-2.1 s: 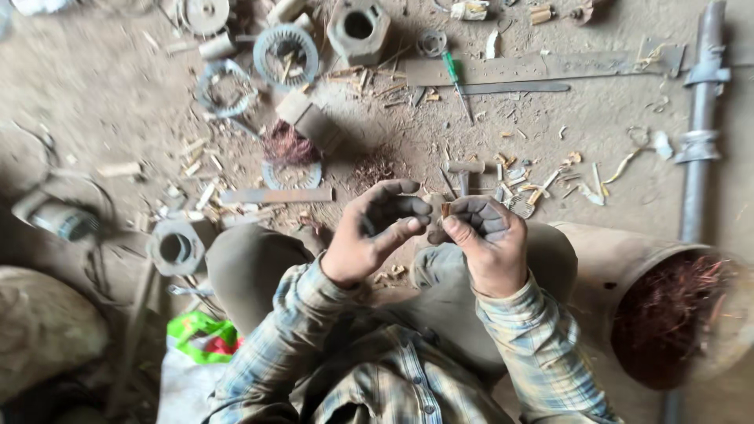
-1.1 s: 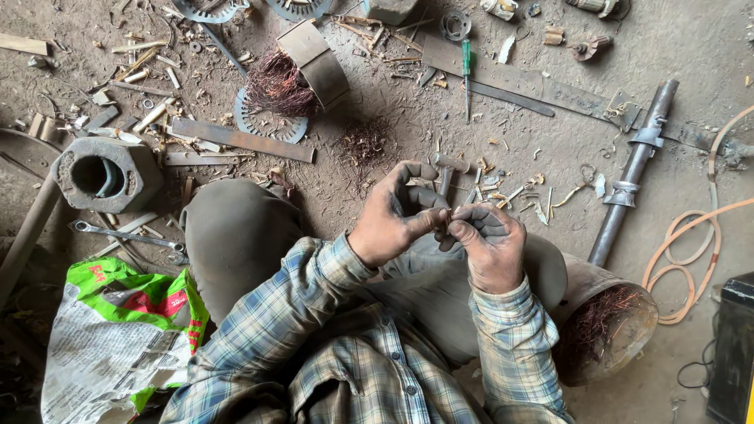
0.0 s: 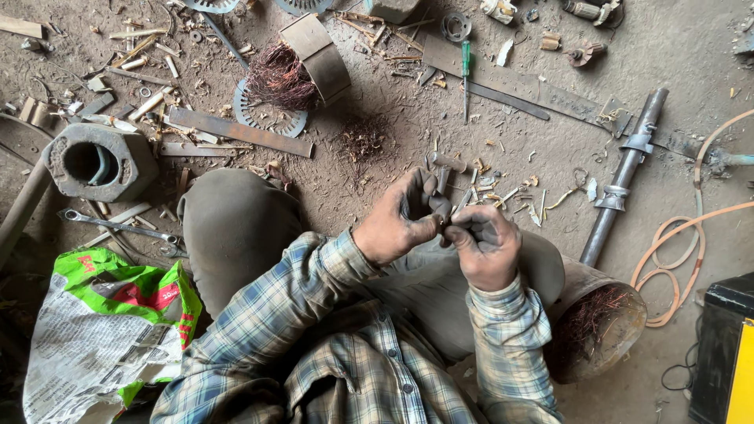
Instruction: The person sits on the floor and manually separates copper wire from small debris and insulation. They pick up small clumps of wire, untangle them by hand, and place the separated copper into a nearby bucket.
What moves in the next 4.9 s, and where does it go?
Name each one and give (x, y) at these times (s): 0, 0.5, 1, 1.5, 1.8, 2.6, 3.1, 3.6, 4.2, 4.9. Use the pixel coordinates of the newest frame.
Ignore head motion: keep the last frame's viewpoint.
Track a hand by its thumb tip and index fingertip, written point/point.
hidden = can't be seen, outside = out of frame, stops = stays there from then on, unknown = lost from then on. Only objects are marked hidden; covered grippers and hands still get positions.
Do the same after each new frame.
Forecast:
small copper wire piece with insulation: (444, 226) (440, 211) hidden hidden hidden hidden hidden hidden hidden hidden
small copper wire piece with insulation: hidden hidden hidden hidden hidden hidden (407, 99) (457, 124) (426, 159) (434, 160)
left hand: (445, 221)/(433, 197) (433, 199)/(418, 186) (392, 223)/(389, 222) (420, 165)/(426, 131) (431, 130)/(435, 92) (418, 128)/(415, 91) (418, 132)/(415, 98) (434, 146)/(429, 119) (419, 171)/(423, 156) (428, 175)/(427, 155)
right hand: (446, 228)/(456, 213) (448, 219)/(453, 214) (663, 302)/(676, 302) (619, 284)/(626, 279) (514, 156)/(515, 152) (388, 110)/(384, 104) (409, 95)/(409, 90) (463, 129)/(463, 116) (437, 155)/(440, 147) (441, 163)/(437, 150)

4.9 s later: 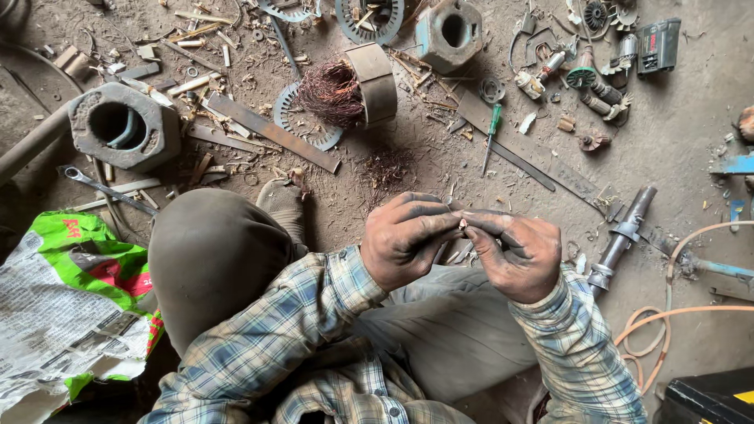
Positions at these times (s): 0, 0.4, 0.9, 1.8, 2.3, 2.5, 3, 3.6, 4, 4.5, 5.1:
small copper wire piece with insulation: (463, 223) (460, 223) (458, 223) (456, 214) (459, 217) (461, 212) (445, 194) (439, 193) (456, 206) hidden hidden
left hand: (453, 235)/(459, 217) (454, 232)/(457, 214) (453, 233)/(452, 214) (449, 225)/(450, 207) (444, 230)/(458, 217) (444, 226)/(459, 213) (437, 197)/(440, 188) (423, 188)/(433, 180) (444, 203)/(454, 199) (488, 183)/(488, 152) (401, 177)/(435, 154)
right hand: (468, 227)/(468, 214) (468, 228)/(471, 215) (466, 222)/(470, 214) (461, 213)/(465, 207) (462, 220)/(466, 211) (462, 215)/(463, 206) (453, 195)/(453, 190) (450, 212)/(462, 191) (459, 218)/(469, 198) (553, 334)/(559, 328) (544, 305)/(549, 302)

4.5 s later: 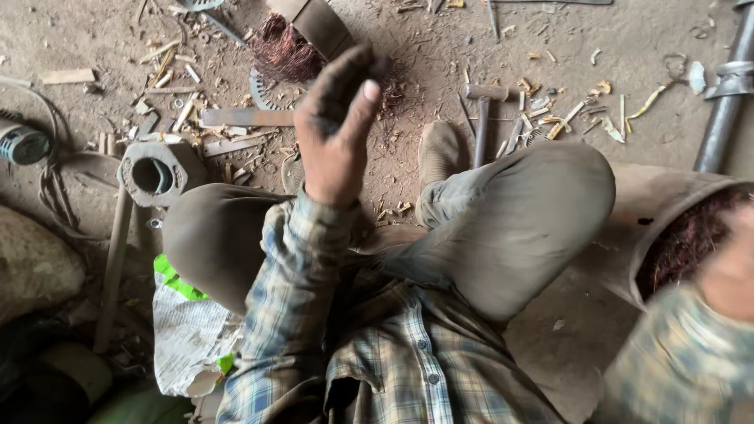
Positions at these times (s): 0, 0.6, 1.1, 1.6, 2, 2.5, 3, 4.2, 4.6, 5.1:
tangled clump of copper wire scraps: (395, 92) (395, 92) (383, 107) (376, 108) (374, 102) (382, 42) (556, 168) hidden hidden hidden
left hand: (383, 92)/(373, 51) (395, 110)/(419, 61) (393, 96)/(423, 87) (388, 91)/(404, 96) (407, 87)/(414, 79) (439, 62)/(445, 46) (645, 162)/(664, 168) outside (408, 23)/(413, 1) (390, 17)/outside
right hand: (623, 202)/(629, 190) (618, 164)/(626, 157) (507, 121)/(511, 112) (495, 135)/(498, 127) (480, 166)/(480, 159) (479, 175)/(476, 171) (484, 190)/(482, 186) (602, 200)/(599, 195) (585, 159)/(585, 154) (461, 81)/(459, 48)

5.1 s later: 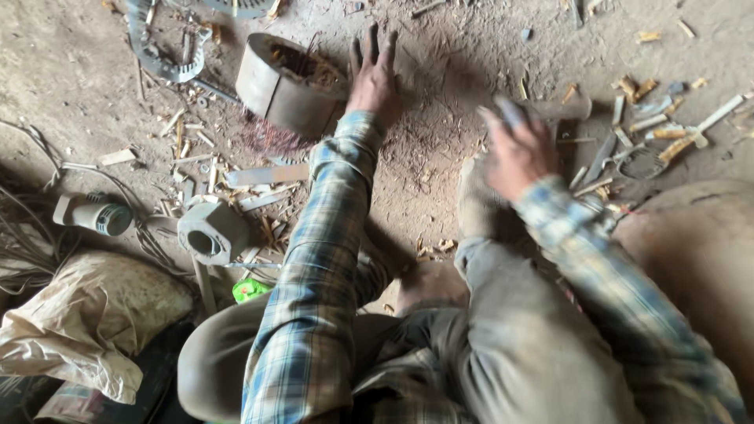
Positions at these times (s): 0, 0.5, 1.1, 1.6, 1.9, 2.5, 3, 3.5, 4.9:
handful of fine copper wire bits: hidden (426, 94) (451, 80) (451, 80) (451, 80) (470, 109) (427, 125) (400, 135) (401, 141)
left hand: (391, 73)/(392, 28) (404, 151)/(412, 119) (405, 10)/outside (427, 97)/(407, 60) (387, 7)/outside (440, 116)/(443, 76) (445, 160)/(479, 142) (388, 203)/(426, 205) (394, 156)/(406, 146)
right hand: (499, 156)/(487, 113) (429, 165)/(415, 134) (456, 127)/(451, 106) (471, 151)/(464, 135) (463, 163)/(458, 152) (470, 154)/(467, 143) (491, 151)/(494, 140) (492, 150)/(496, 137) (483, 152)/(488, 139)

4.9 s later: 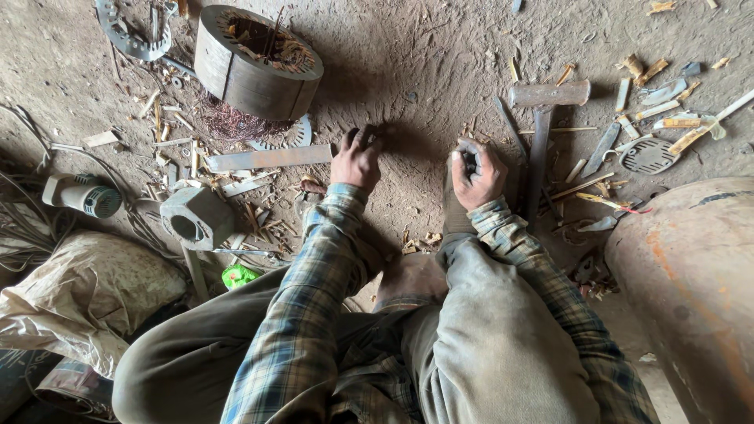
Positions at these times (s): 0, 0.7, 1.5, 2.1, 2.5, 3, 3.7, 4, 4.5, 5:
handful of fine copper wire bits: (375, 135) (375, 132) (376, 138) (405, 159) (449, 171) (460, 179) (457, 181) (454, 177) stops
left hand: (367, 152)/(381, 141) (389, 170)/(362, 105) (376, 151)/(382, 143) (411, 159)/(412, 148) (377, 106)/(374, 88) (388, 143)/(401, 124) (390, 160)/(363, 125) (369, 161)/(378, 147) (385, 177)/(381, 160) (381, 188)/(388, 169)
right hand: (457, 152)/(462, 139) (454, 152)/(461, 138) (457, 149)/(461, 136) (426, 122)/(411, 138) (456, 144)/(443, 156) (465, 155)/(450, 166) (464, 157)/(447, 167) stops

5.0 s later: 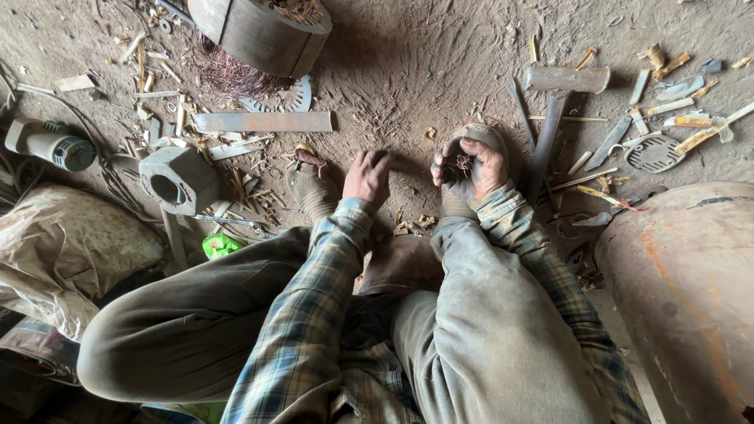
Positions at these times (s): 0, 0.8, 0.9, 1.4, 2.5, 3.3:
left hand: (381, 171)/(390, 152) (386, 167)/(383, 151) (391, 168)/(382, 149) (395, 158)/(394, 150) (452, 194)/(459, 172) (345, 125)/(357, 113)

